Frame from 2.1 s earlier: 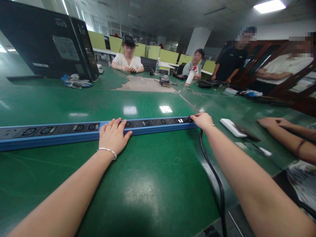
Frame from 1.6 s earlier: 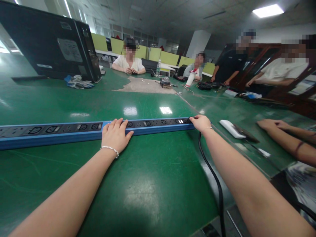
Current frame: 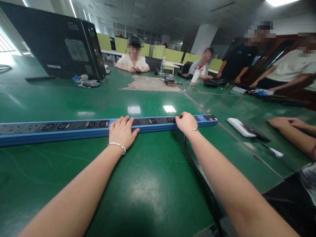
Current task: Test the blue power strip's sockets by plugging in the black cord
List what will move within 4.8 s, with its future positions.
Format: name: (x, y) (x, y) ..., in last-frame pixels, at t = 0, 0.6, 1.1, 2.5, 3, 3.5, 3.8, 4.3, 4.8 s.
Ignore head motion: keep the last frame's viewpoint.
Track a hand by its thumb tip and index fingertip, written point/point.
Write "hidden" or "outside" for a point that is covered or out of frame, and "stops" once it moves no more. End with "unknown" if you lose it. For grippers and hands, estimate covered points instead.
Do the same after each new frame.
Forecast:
black power cord with plug: (197, 171) (204, 172) (167, 174) (165, 174) (166, 169) (155, 171) (142, 171) (142, 172) (135, 174)
left hand: (138, 129)/(133, 119) (138, 128)/(133, 119) (138, 128)/(133, 119) (113, 131)/(105, 118) (109, 132)/(104, 119) stops
right hand: (176, 117)/(178, 119) (183, 104)/(184, 107) (145, 115)/(147, 117) (144, 118)/(145, 117) (146, 114)/(149, 115) (122, 113)/(125, 115) (114, 116)/(117, 114) (115, 117)/(117, 117) (107, 120)/(113, 116)

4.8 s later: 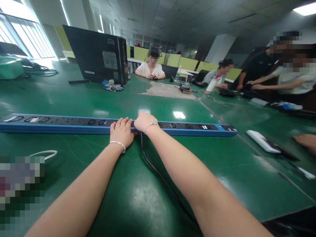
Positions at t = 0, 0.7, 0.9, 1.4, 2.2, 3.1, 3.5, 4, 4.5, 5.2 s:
black power cord with plug: (156, 172) (157, 173) (155, 173) (156, 175) (156, 175) (111, 191) (114, 191) (115, 191) (136, 186) (141, 180)
left hand: (135, 131)/(132, 120) (146, 121)/(141, 118) (144, 120)/(140, 121) (142, 120)/(140, 121) (146, 117)/(141, 117) (110, 115)/(104, 115) (113, 118)/(107, 117) (114, 119)/(108, 118) (136, 115)/(130, 115) (143, 120)/(137, 119)
right hand: (135, 121)/(139, 118) (171, 131)/(169, 126) (168, 133)/(167, 125) (167, 135)/(166, 124) stops

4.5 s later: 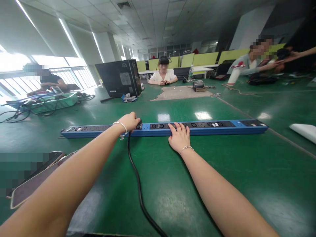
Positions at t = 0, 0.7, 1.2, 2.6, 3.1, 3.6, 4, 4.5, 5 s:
black power cord with plug: (138, 178) (144, 175) (146, 177) (172, 175) (173, 174) (176, 173) (177, 175) (182, 177) (257, 194)
left hand: (139, 119)/(136, 120) (147, 123)/(143, 122) (147, 122)/(143, 121) (171, 125)/(168, 124) (161, 125)/(160, 122) (159, 132)/(160, 125) stops
right hand: (171, 135)/(169, 124) (171, 135)/(169, 124) (175, 134)/(177, 123) (176, 132)/(175, 123) (174, 131)/(169, 120) (175, 127)/(167, 122) (168, 124)/(168, 125) (167, 120)/(170, 121) (208, 117)/(211, 121)

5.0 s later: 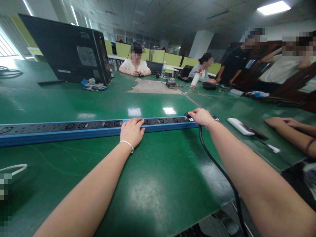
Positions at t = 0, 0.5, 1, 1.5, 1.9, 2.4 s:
black power cord with plug: (221, 170) (215, 169) (215, 172) (210, 171) (231, 169) (228, 167)
right hand: (187, 113)/(189, 116) (185, 114)/(186, 116) (183, 117)/(185, 119) (184, 117)/(185, 118) (208, 110)/(207, 112) (203, 115)/(204, 116)

